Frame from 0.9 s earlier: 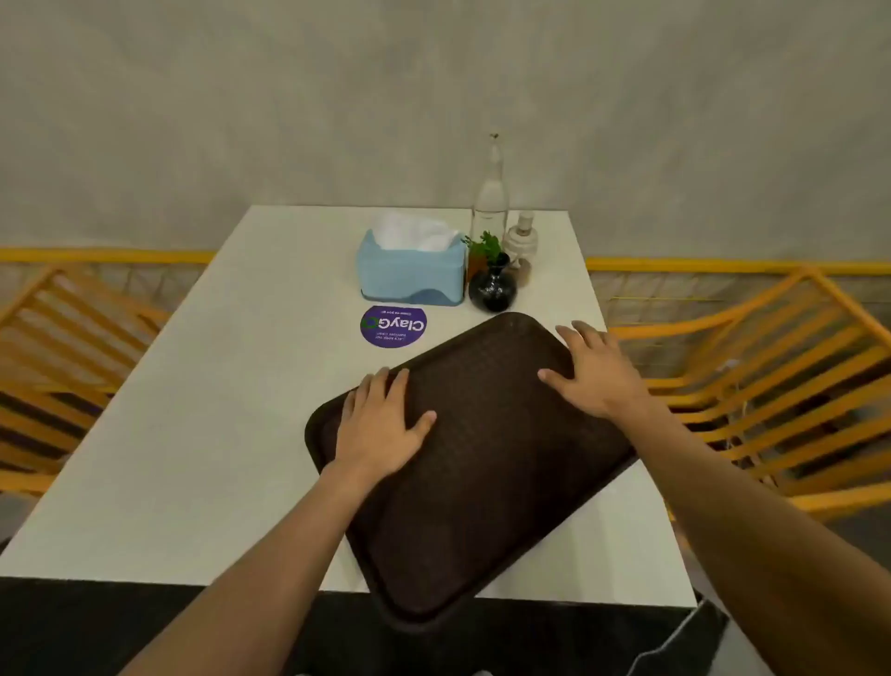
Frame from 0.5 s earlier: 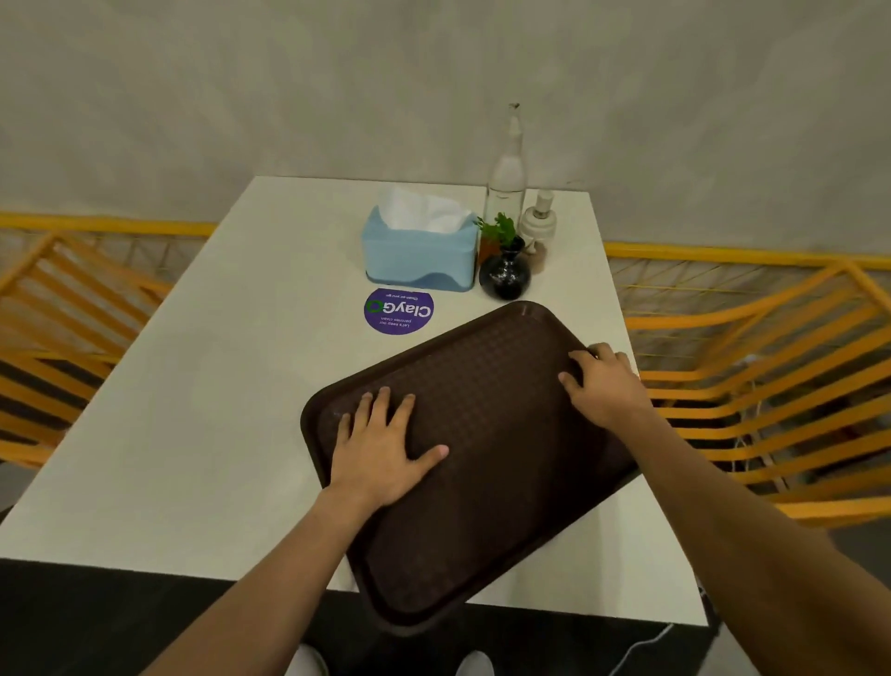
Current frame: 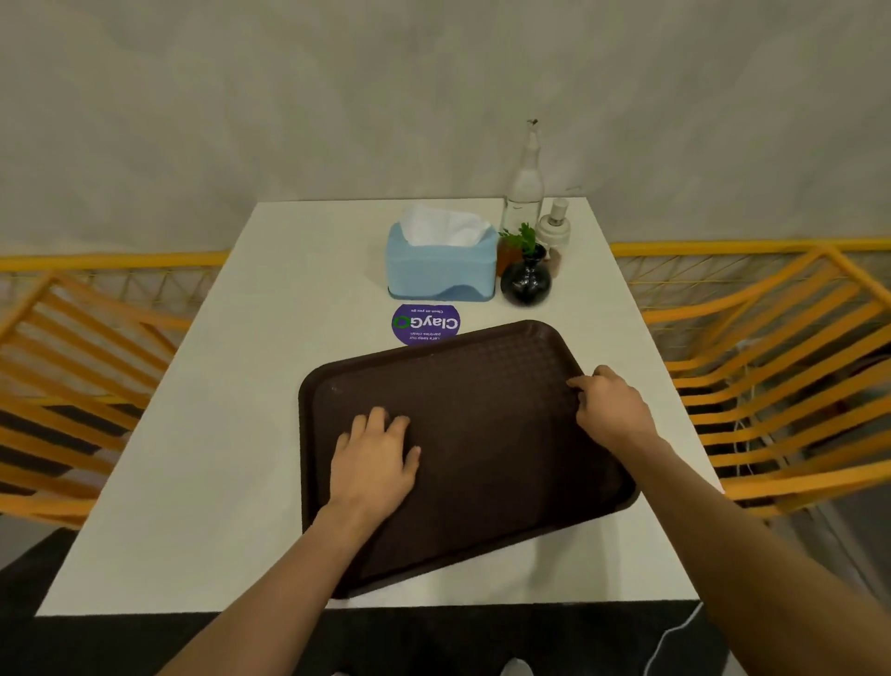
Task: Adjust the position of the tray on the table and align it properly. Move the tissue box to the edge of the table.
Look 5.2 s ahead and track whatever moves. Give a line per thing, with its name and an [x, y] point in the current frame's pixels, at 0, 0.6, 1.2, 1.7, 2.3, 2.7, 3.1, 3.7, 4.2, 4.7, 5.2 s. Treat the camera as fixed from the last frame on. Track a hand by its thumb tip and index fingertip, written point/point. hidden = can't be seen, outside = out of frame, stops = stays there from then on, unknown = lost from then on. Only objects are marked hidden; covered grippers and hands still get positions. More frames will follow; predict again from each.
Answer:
dark brown plastic tray: [457, 446] [372, 440] [328, 437] [329, 442] [297, 421] [269, 411] [272, 399] [272, 387] stops
left hand: [418, 444]/[405, 416] [347, 504]/[345, 446] [239, 470]/[242, 439] [229, 458]/[202, 417] [181, 416]/[168, 387] [173, 392]/[166, 361] [170, 381]/[172, 348] [175, 373]/[175, 341] [175, 373]/[176, 342] [174, 374]/[176, 343] [216, 342]/[211, 311]
right hand: [583, 398]/[572, 379] [498, 442]/[506, 441] [423, 397]/[423, 363] [406, 367]/[410, 343] [374, 388]/[381, 350] [347, 390]/[367, 356] [357, 378]/[375, 348] [359, 368]/[375, 341] [352, 369]/[371, 343] [347, 366]/[370, 345] [374, 334]/[399, 310]

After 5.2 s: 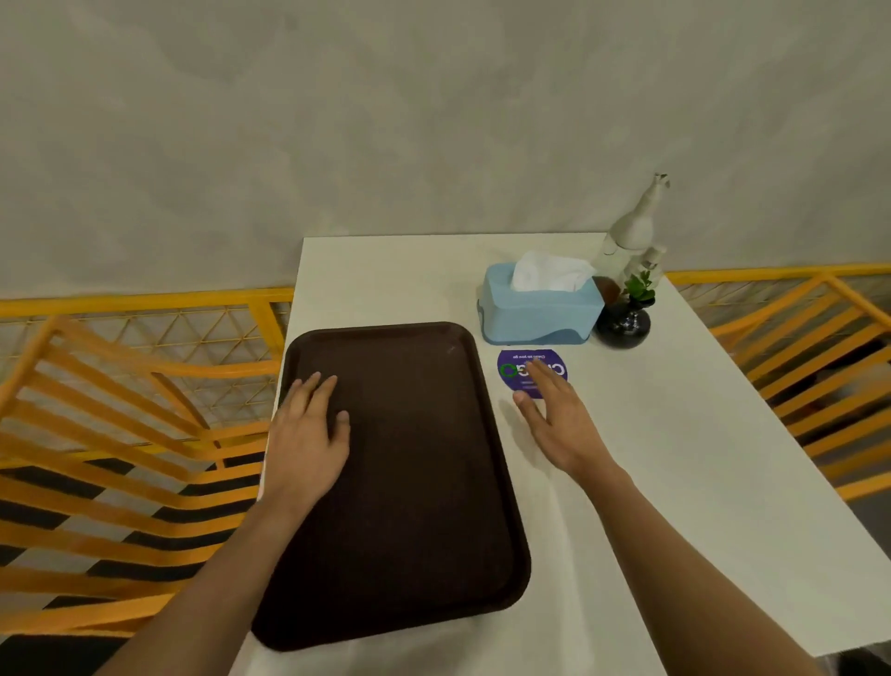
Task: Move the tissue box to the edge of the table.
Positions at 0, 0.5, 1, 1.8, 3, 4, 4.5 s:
light blue tissue box: [540, 302] [540, 302] [541, 300] [460, 276] [349, 280] [350, 239] [351, 234]
left hand: [343, 411]/[329, 375] [530, 320]/[482, 289] [533, 308]/[505, 288] [447, 282]/[421, 268] [321, 289]/[294, 263] [324, 243]/[299, 231] [326, 239]/[305, 234]
right hand: [519, 392]/[531, 363] [588, 322]/[600, 292] [580, 318]/[598, 290] [502, 284]/[511, 268] [380, 287]/[396, 267] [381, 249]/[394, 234] [383, 244]/[395, 231]

